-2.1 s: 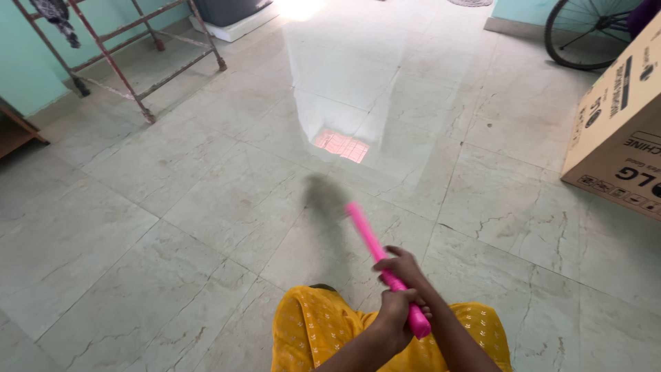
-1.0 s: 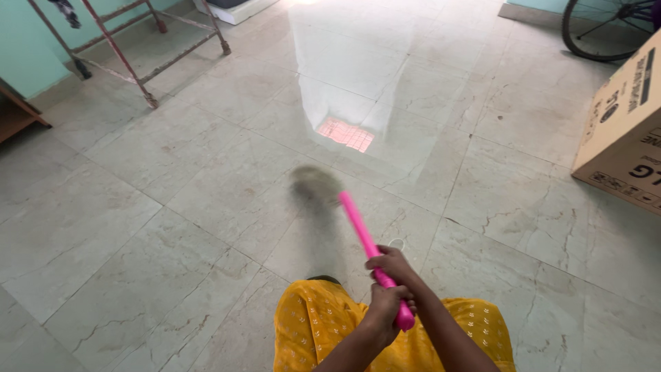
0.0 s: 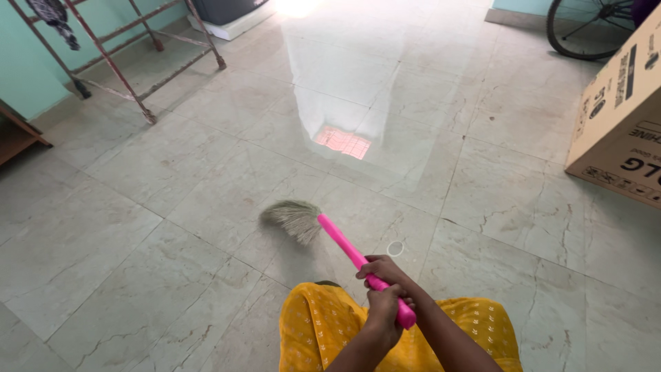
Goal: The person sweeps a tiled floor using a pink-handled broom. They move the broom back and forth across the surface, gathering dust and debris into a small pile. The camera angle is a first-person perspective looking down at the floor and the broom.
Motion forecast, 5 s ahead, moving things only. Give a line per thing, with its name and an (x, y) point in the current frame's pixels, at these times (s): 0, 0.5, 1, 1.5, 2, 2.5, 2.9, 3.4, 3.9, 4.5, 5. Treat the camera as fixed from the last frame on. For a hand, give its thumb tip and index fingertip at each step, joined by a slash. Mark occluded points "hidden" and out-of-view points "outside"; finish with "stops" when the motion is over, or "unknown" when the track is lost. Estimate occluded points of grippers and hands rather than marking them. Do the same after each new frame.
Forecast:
pink-handled grass broom: (328, 225) (453, 206) (350, 208) (417, 197) (368, 224) (375, 207) (462, 225) (331, 219) (444, 209) (326, 233) (442, 224)
left hand: (402, 289)/(396, 287) (433, 250)/(433, 251) (383, 265)/(381, 266) (441, 278)/(440, 279) (406, 284)/(403, 282) (407, 277)/(410, 281) (442, 266)/(444, 268) (388, 268)/(390, 268) (438, 252)/(443, 258) (396, 277)/(396, 280) (452, 271)/(454, 274)
right hand: (359, 274)/(358, 264) (426, 234)/(427, 237) (359, 252)/(361, 249) (417, 254)/(416, 247) (380, 268)/(378, 271) (384, 256)/(387, 247) (436, 251)/(436, 254) (358, 259)/(362, 244) (432, 241)/(443, 241) (353, 265)/(358, 247) (437, 253)/(436, 254)

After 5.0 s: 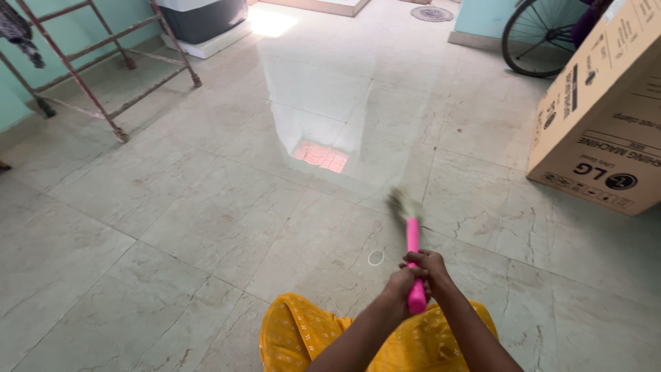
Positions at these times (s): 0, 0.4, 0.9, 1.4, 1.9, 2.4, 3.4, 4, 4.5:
pink-handled grass broom: (412, 227) (355, 247) (352, 199) (384, 199) (329, 179) (368, 163) (390, 173) (308, 180) (384, 218)
left hand: (423, 271)/(425, 274) (382, 296)/(382, 296) (393, 270)/(396, 271) (393, 261)/(394, 264) (373, 261)/(362, 258) (372, 225)/(373, 229) (392, 229)/(397, 244) (352, 258)/(357, 270) (383, 274)/(392, 290)
right hand: (409, 256)/(409, 257) (360, 282)/(359, 283) (365, 245)/(376, 234) (379, 246)/(381, 244) (349, 242)/(356, 225) (364, 218)/(370, 209) (392, 233)/(399, 225) (339, 259)/(344, 243) (379, 271)/(379, 272)

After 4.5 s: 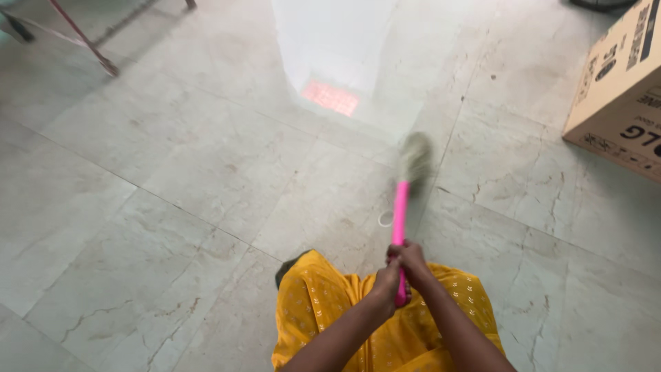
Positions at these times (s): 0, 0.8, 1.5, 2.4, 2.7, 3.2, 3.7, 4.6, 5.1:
pink-handled grass broom: (402, 192) (428, 183) (303, 203) (340, 147) (337, 126) (405, 131) (320, 119) (313, 163) (453, 194)
left hand: (397, 255)/(405, 272) (411, 255)/(427, 277) (367, 260)/(380, 273) (364, 227)/(381, 244) (373, 212)/(381, 221) (390, 189)/(397, 206) (354, 183)/(368, 188) (348, 239)/(366, 248) (429, 253)/(442, 270)
right hand: (391, 248)/(391, 249) (412, 247)/(410, 244) (348, 260)/(348, 242) (360, 226)/(363, 209) (365, 209)/(372, 191) (392, 186)/(396, 176) (347, 180)/(352, 164) (343, 234)/(344, 217) (430, 245)/(427, 247)

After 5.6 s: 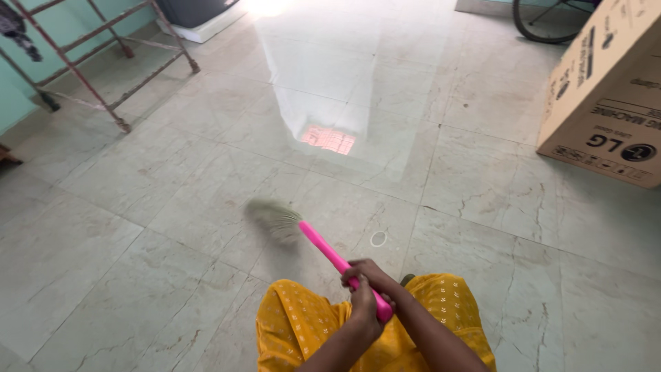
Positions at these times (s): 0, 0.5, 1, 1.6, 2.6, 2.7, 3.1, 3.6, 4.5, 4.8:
pink-handled grass broom: (309, 230) (442, 196) (356, 225) (368, 192) (306, 209) (339, 191) (415, 195) (271, 207) (393, 237) (312, 244)
left hand: (359, 275)/(375, 286) (420, 264)/(427, 283) (378, 289)/(386, 297) (396, 264)/(405, 273) (371, 275)/(369, 275) (389, 275)/(387, 275) (394, 224)/(394, 228) (332, 252)/(337, 254) (401, 293)/(402, 296) (382, 301)/(381, 303)
right hand: (346, 277)/(342, 271) (419, 256)/(420, 255) (361, 280)/(362, 280) (381, 248)/(379, 246) (336, 263)/(341, 246) (358, 252)/(364, 238) (389, 219)/(388, 222) (309, 251)/(306, 247) (383, 273)/(384, 276) (339, 284)/(339, 284)

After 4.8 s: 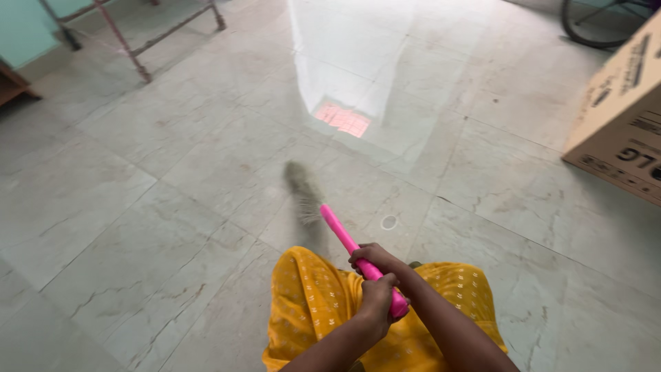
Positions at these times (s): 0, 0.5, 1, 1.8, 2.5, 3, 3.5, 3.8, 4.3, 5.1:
pink-handled grass broom: (329, 215) (413, 184) (350, 203) (454, 200) (348, 178) (409, 198) (317, 189) (410, 173) (355, 194) (459, 165)
left hand: (395, 279)/(393, 282) (429, 254)/(430, 256) (404, 271)/(405, 274) (438, 248)/(439, 251) (394, 256)/(394, 256) (408, 252)/(412, 258) (400, 252)/(402, 252) (431, 247)/(432, 252) (387, 257)/(391, 260) (439, 219)/(439, 222)
right hand: (351, 258)/(351, 259) (408, 229)/(407, 229) (370, 254)/(368, 247) (429, 230)/(429, 232) (361, 234)/(367, 217) (396, 240)/(396, 240) (357, 240)/(358, 223) (408, 225)/(409, 223) (364, 245)/(366, 240) (431, 204)/(432, 206)

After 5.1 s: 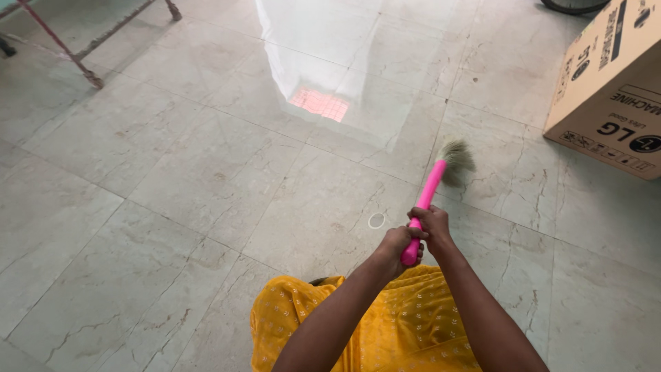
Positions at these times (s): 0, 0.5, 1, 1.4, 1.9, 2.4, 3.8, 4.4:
pink-handled grass broom: (437, 170) (271, 200) (401, 179) (367, 231) (337, 191) (408, 196) (321, 218) (410, 160)
left hand: (421, 234)/(421, 236) (346, 251)/(345, 248) (412, 266)/(413, 269) (413, 298)/(414, 296) (385, 293)/(380, 284) (416, 270)/(415, 268) (378, 294)/(377, 293) (402, 237)/(402, 241)
right hand: (412, 213)/(412, 213) (313, 247)/(312, 230) (395, 238)/(393, 229) (382, 277)/(380, 279) (353, 260)/(358, 236) (397, 245)/(397, 246) (345, 275)/(343, 266) (389, 215)/(397, 210)

